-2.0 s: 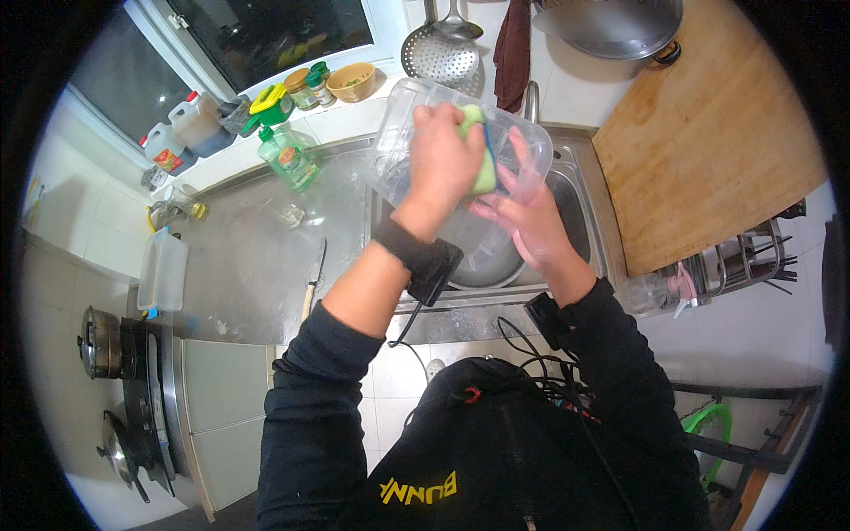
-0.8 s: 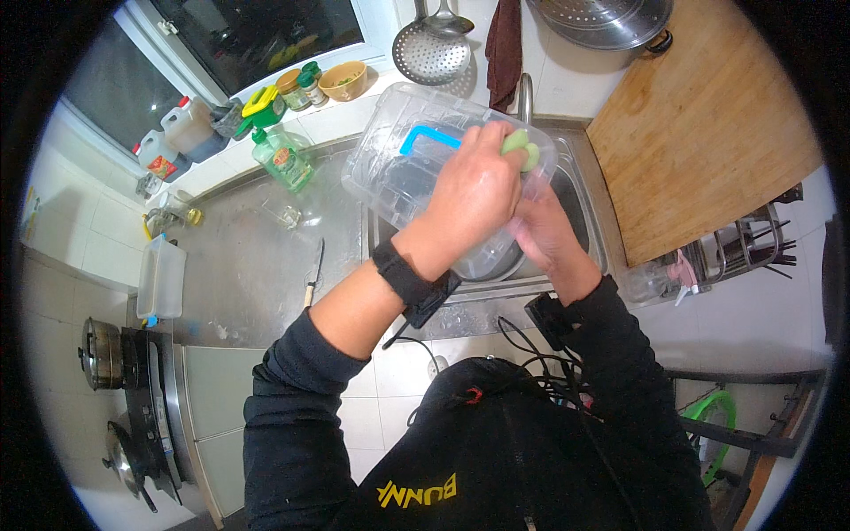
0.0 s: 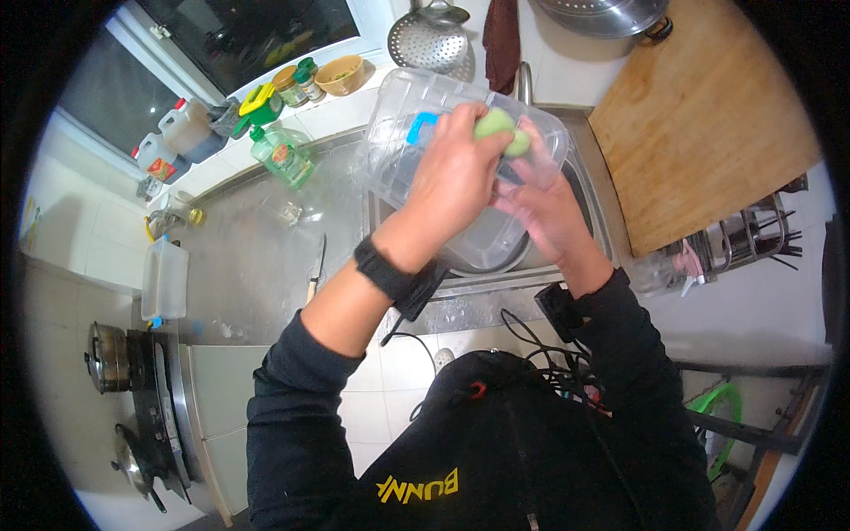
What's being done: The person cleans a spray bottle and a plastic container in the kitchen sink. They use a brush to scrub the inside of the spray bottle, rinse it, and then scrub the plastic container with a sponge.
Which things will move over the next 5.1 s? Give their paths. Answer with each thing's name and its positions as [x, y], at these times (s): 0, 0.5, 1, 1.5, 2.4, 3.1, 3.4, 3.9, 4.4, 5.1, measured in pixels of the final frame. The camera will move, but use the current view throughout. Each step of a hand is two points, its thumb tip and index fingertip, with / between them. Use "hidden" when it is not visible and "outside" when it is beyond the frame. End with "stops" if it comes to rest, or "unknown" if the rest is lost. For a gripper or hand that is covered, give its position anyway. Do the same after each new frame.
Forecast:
clear plastic lid with blue handle: [465, 159] [482, 116] [493, 108] [487, 110] [478, 130] [369, 171] [366, 184] [428, 195] [395, 194] [411, 168]
green sponge: [501, 134] [498, 158] [456, 165] [464, 198] [295, 242] [280, 253] stops
knife with pale wooden handle: [316, 273] [316, 273] [316, 273] [316, 273] [316, 273] [316, 273] [316, 273] [322, 278] [359, 239] [413, 218]
left hand: [492, 157]/[509, 136] [486, 182]/[503, 166] [453, 187]/[461, 161] [460, 186]/[466, 174] [304, 256]/[294, 238] [298, 223]/[303, 217] [328, 259]/[335, 251] [322, 291]/[317, 286] [326, 290]/[330, 267] [375, 261]/[400, 219]
right hand: [510, 192]/[521, 122] [538, 163]/[547, 105] [562, 141]/[566, 98] [536, 146]/[544, 101] [540, 154]/[547, 119] [455, 178]/[454, 154] [410, 210]/[402, 196] [474, 185]/[470, 183] [473, 160]/[452, 169] [485, 163]/[476, 175]

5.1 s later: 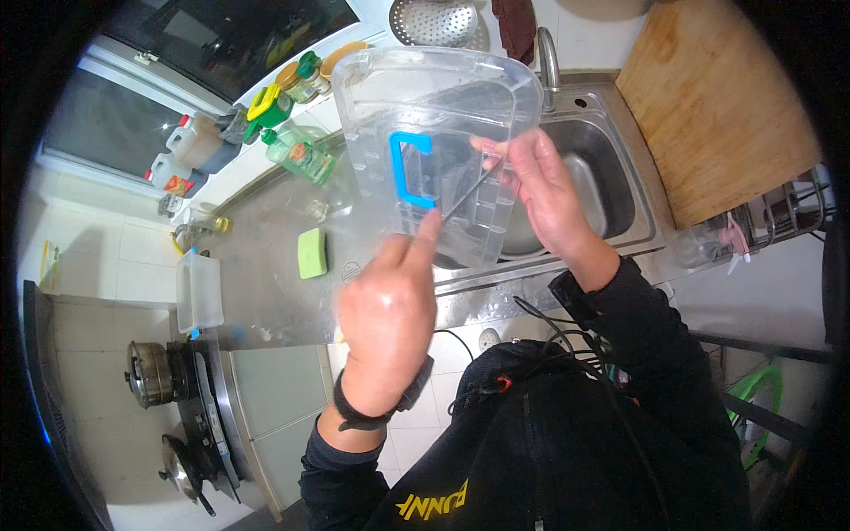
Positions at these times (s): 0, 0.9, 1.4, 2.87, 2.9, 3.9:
clear plastic lid with blue handle: [436, 157] [444, 160] [448, 181] [449, 173] [448, 174] [438, 176]
knife with pale wooden handle: [445, 216] [434, 192] [435, 197] [411, 218] [406, 216] [393, 213]
left hand: [408, 264]/[430, 216] [403, 231]/[424, 188] [410, 216]/[425, 188] [409, 244]/[422, 207] [407, 242]/[420, 204] [389, 232]/[408, 194]
right hand: [518, 144]/[509, 158] [535, 138]/[509, 134] [523, 149]/[497, 148] [526, 171]/[508, 162] [527, 170]/[509, 162] [523, 165]/[503, 159]

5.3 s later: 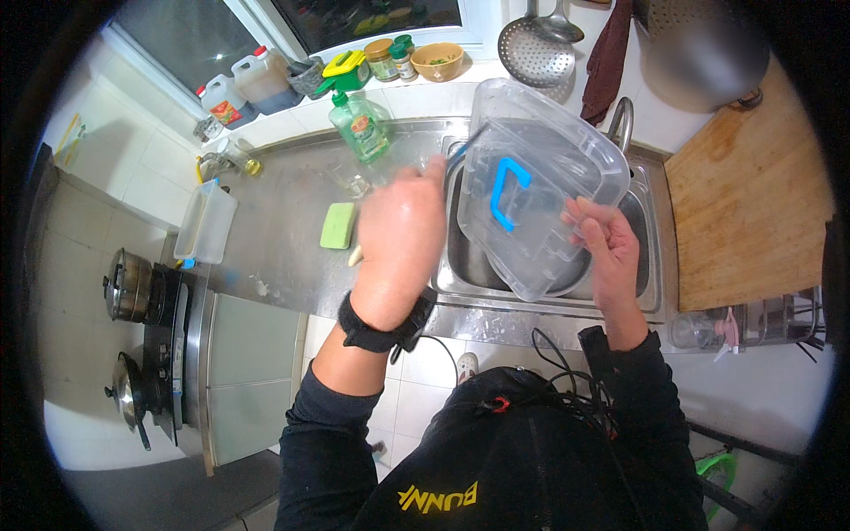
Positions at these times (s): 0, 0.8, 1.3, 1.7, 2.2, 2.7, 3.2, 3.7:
clear plastic lid with blue handle: [538, 189] [529, 193] [527, 190] [512, 191] [519, 195] [514, 197] [514, 204] [519, 204]
knife with pale wooden handle: [432, 175] [431, 162] [445, 154] [493, 199] [492, 186] [505, 187] stops
left hand: [417, 189]/[434, 164] [427, 166]/[434, 144] [436, 161]/[447, 141] [496, 216]/[521, 189] [483, 199]/[505, 170] [497, 196]/[516, 171] [504, 206]/[528, 177] [511, 207]/[529, 180]
right hand: [586, 222]/[579, 203] [595, 215]/[581, 199] [587, 215]/[575, 199] [587, 207]/[569, 193] stops

